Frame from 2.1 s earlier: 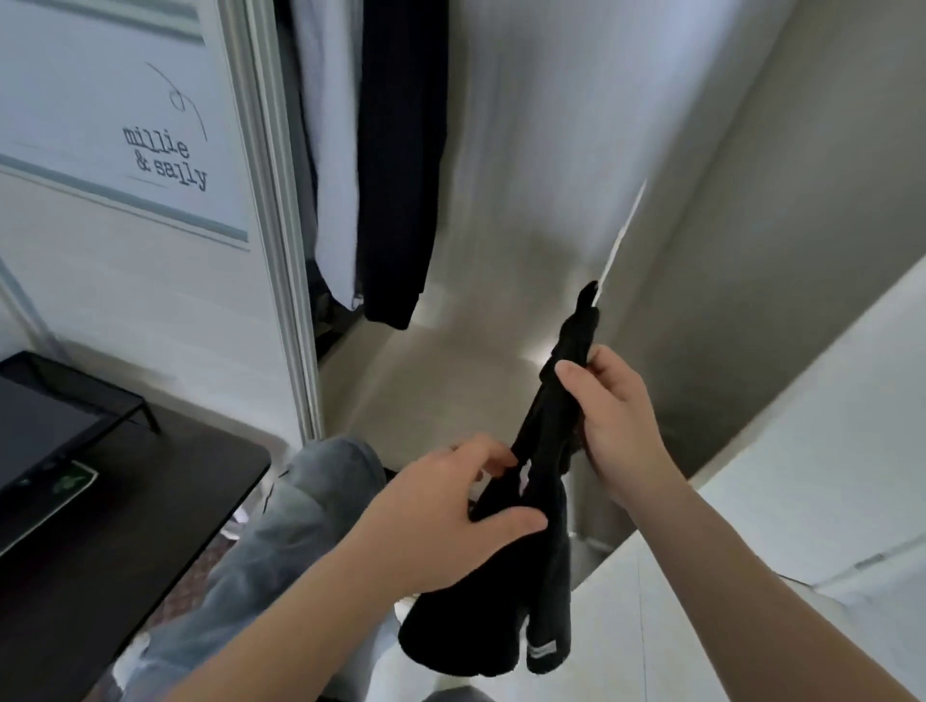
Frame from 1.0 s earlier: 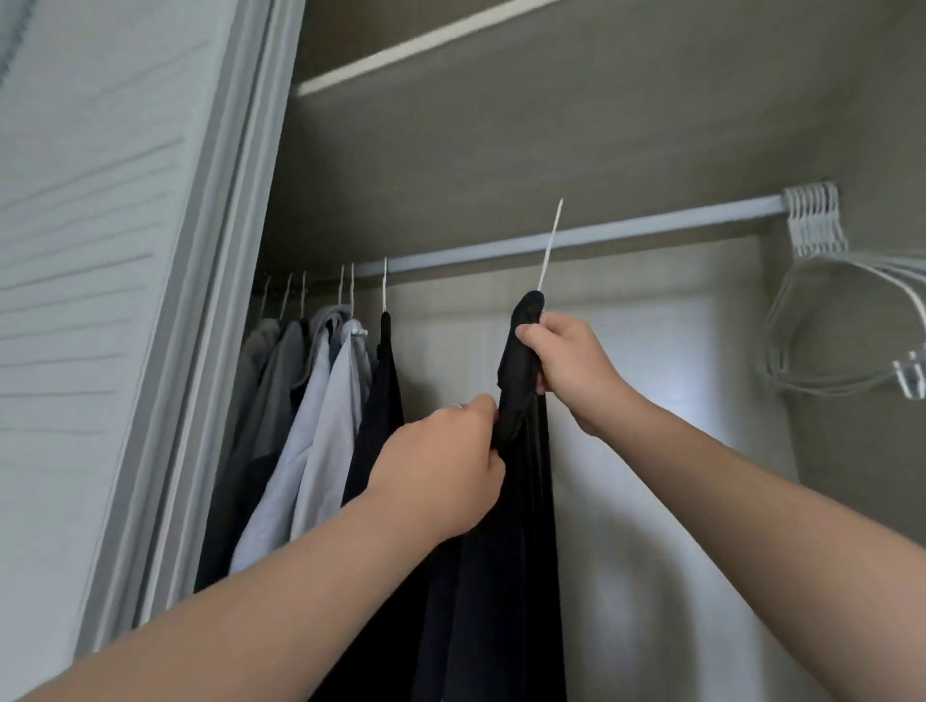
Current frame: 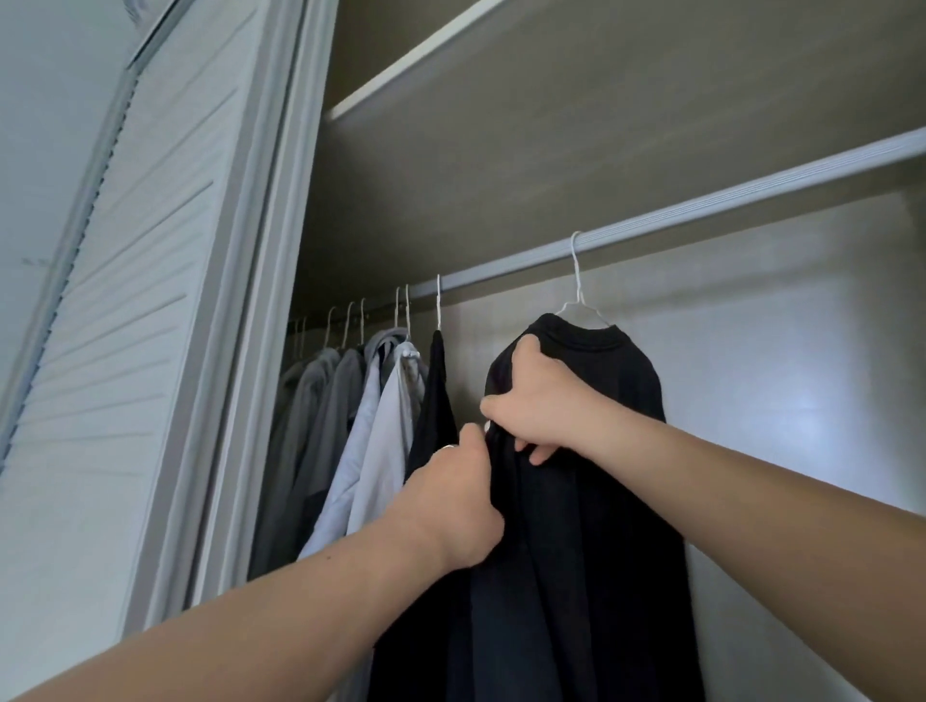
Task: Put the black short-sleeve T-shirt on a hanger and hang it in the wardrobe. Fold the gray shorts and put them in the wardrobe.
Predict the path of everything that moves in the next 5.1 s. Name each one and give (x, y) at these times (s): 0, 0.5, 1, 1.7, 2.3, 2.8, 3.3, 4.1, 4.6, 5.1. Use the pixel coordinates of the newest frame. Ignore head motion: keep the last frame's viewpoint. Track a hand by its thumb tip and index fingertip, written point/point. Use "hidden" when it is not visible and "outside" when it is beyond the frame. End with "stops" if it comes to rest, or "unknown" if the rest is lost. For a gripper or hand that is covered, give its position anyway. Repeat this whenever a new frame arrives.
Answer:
black T-shirt: (586, 536) (532, 537) (452, 542) (432, 692) hidden hidden hidden hidden hidden hidden
white wire hanger: (580, 301) (530, 310) (444, 334) (399, 288) hidden hidden hidden hidden hidden hidden
left hand: (487, 505)/(484, 471) (416, 513)/(424, 488) (385, 520)/(401, 493) outside unknown
right hand: (481, 402)/(508, 372) (430, 381)/(464, 364) (439, 392)/(442, 394) outside unknown

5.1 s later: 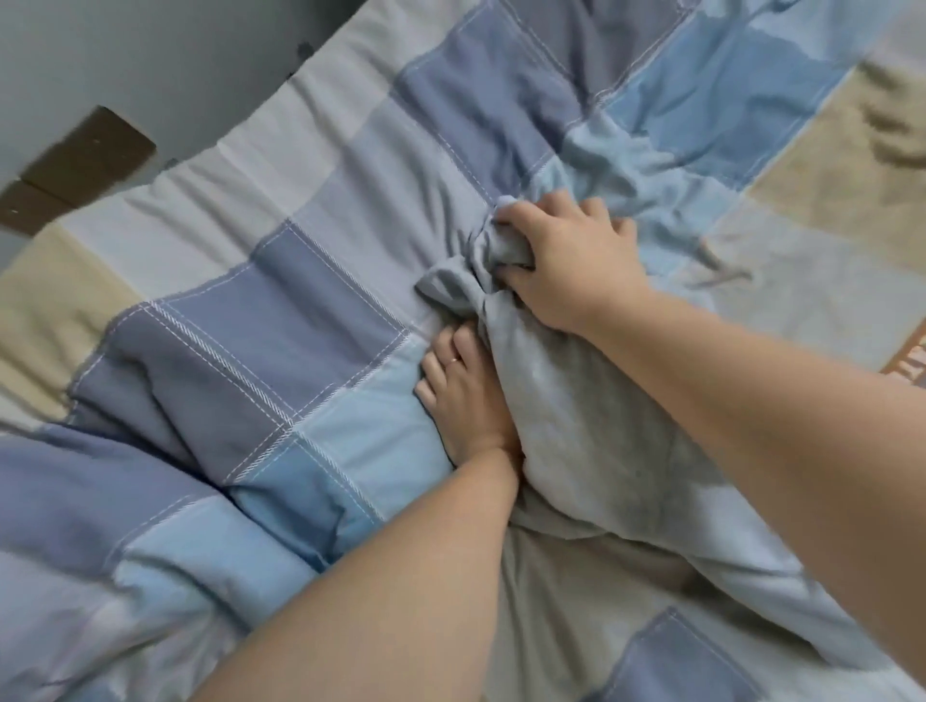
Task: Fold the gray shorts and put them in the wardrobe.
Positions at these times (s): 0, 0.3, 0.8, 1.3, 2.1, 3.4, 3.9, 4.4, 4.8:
gray shorts with white drawstring: (593, 420) (607, 419) outside hidden hidden hidden hidden hidden hidden
left hand: (480, 354)/(462, 340) (491, 353)/(481, 332) outside/(651, 670) unknown
right hand: (502, 262)/(503, 216) (573, 269)/(585, 294) outside unknown

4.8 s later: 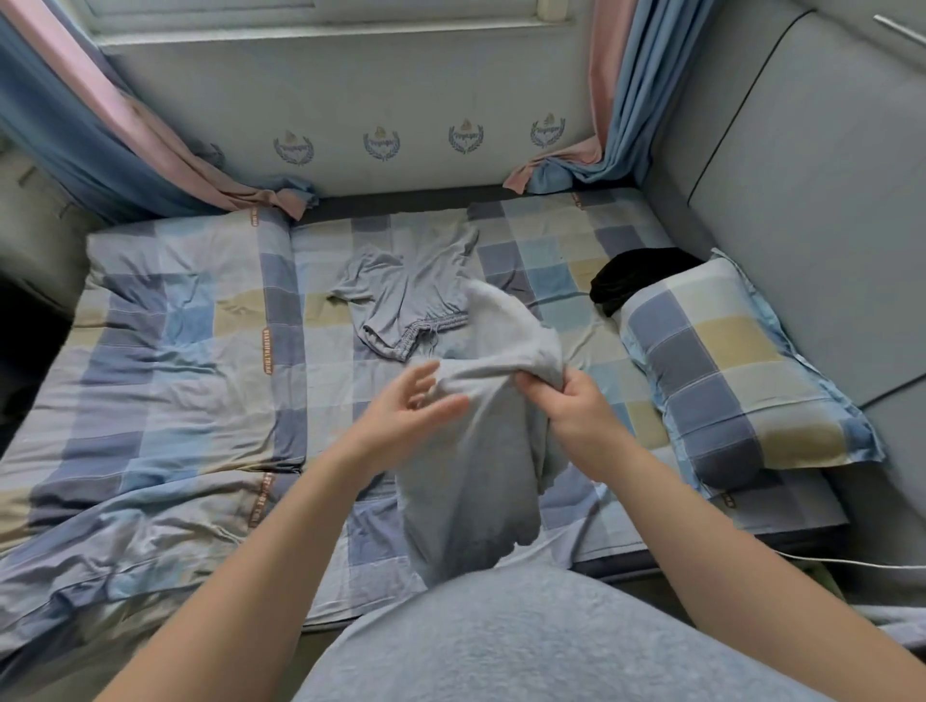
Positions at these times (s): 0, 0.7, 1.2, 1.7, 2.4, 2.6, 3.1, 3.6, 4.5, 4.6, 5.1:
gray shorts with white drawstring: (480, 434) (482, 434) (422, 477) (514, 440) (524, 456) (502, 481) (483, 501) (512, 462) (465, 484) (464, 492) (455, 476)
left hand: (471, 401)/(442, 363) (437, 399)/(444, 408) (430, 354)/(452, 391) (489, 470)/(473, 429) (439, 431)/(436, 435) (441, 427)/(465, 426) (441, 443)/(467, 458) (491, 443)/(462, 421) (294, 476)/(303, 471) (281, 484)/(294, 484) (279, 489)/(289, 478)
right hand: (515, 373)/(505, 370) (539, 397)/(545, 374) (465, 452)/(451, 437) (531, 359)/(494, 361) (609, 431)/(615, 436) (575, 475)/(587, 425) (500, 439)/(496, 443) (491, 380)/(495, 382) (622, 398)/(609, 399) (636, 404)/(620, 403) (632, 397)/(606, 390)

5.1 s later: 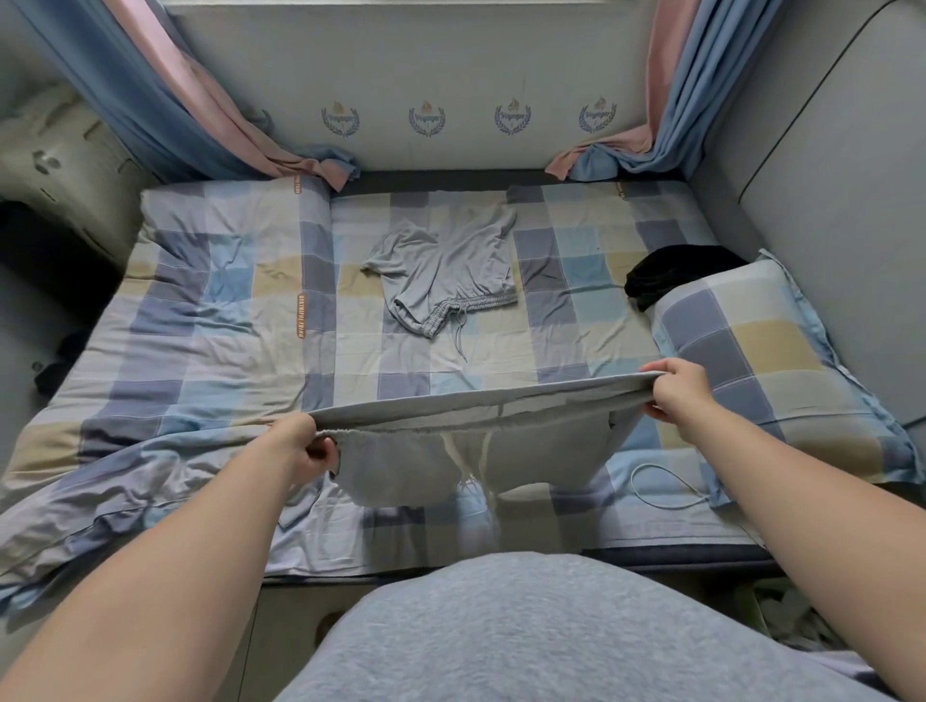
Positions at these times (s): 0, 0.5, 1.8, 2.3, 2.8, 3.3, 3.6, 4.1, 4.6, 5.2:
gray shorts with white drawstring: (477, 446) (475, 448) (483, 413) (501, 419) (502, 395) (464, 437) (447, 404) (448, 340) (446, 483) (450, 510)
left hand: (309, 441)/(320, 431) (313, 441)/(314, 433) (341, 370)/(358, 372) (494, 354)/(493, 334) (491, 354)/(477, 339) (409, 377)/(416, 363) (394, 346)/(399, 335) (388, 342)/(389, 330) (387, 559)/(387, 558) (396, 568)/(398, 569)
right hand: (663, 386)/(637, 377) (654, 381)/(644, 378) (625, 334)/(619, 336) (517, 318)/(510, 336) (551, 303)/(530, 293) (496, 402)/(488, 384) (483, 360)/(489, 341) (477, 357)/(488, 327) (453, 569)/(457, 561) (463, 593)/(466, 582)

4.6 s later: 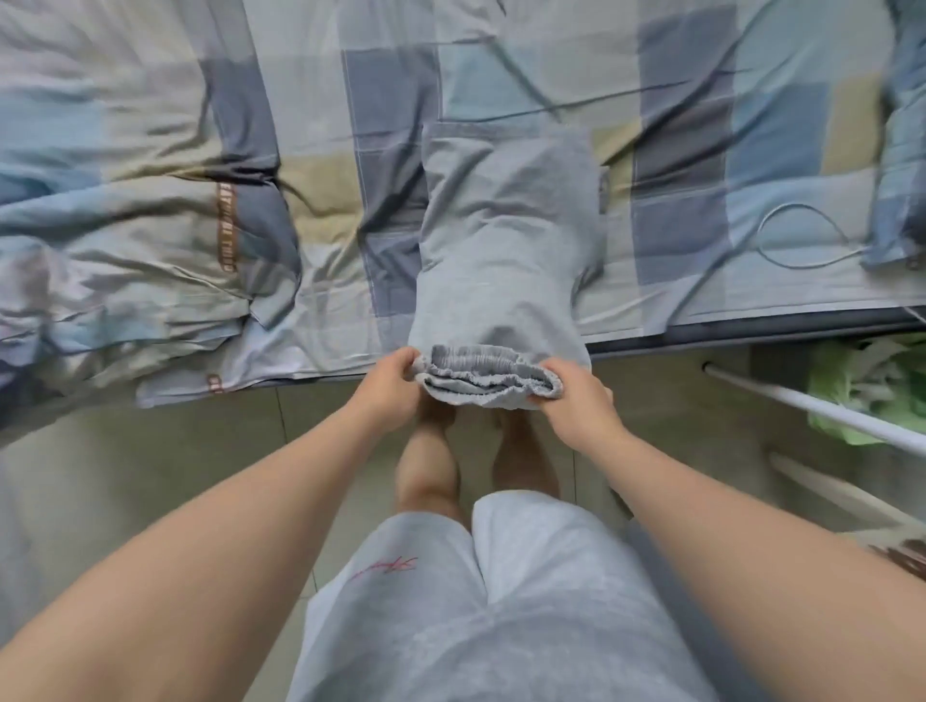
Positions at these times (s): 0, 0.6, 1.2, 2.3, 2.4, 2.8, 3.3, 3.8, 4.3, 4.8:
gray shorts with white drawstring: (503, 268) (500, 293) (506, 259) (535, 399) (548, 411) (627, 541) outside outside outside outside
left hand: (426, 386)/(425, 383) (433, 373)/(435, 371) (454, 214)/(416, 201) (459, 352)/(429, 354) (466, 358)/(440, 357) (564, 398)/(534, 345) outside outside outside outside
right hand: (524, 392)/(527, 380) (526, 400)/(527, 382) (553, 216)/(575, 195) (606, 377)/(600, 377) (628, 395)/(621, 391) (756, 608)/(756, 578) outside outside outside outside

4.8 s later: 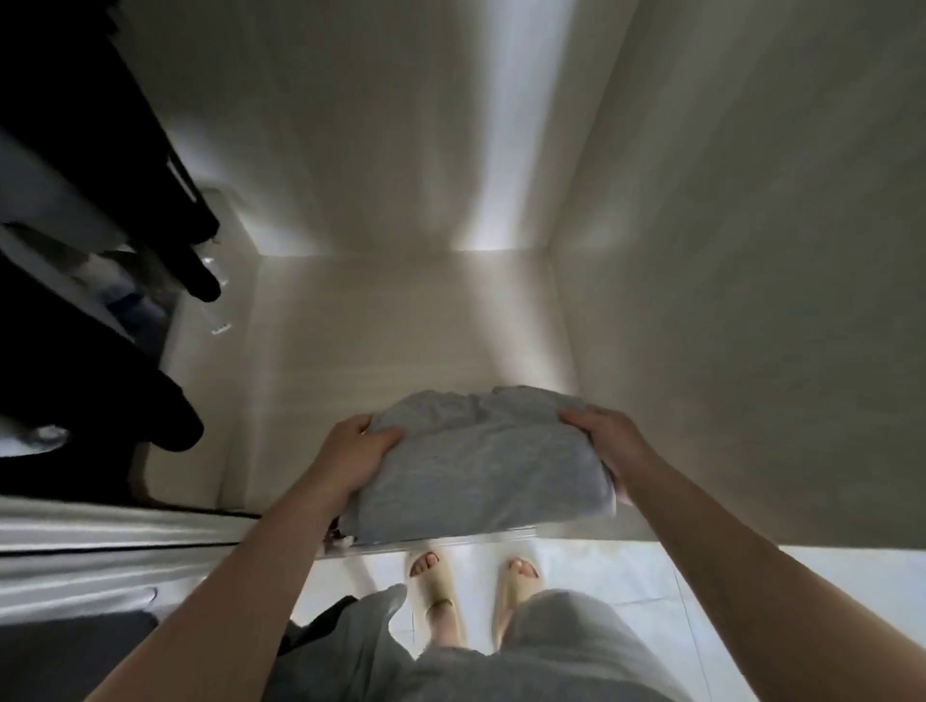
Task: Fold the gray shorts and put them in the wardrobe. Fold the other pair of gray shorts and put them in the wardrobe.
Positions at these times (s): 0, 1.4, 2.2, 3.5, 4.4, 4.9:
gray shorts with white drawstring: (477, 463) (486, 334) (492, 303) (492, 303) hidden hidden
left hand: (401, 432)/(405, 433) (466, 399)/(469, 367) (466, 432)/(457, 403) outside unknown
right hand: (556, 415)/(552, 419) (502, 391)/(509, 362) (506, 406)/(521, 381) outside/(563, 679) unknown

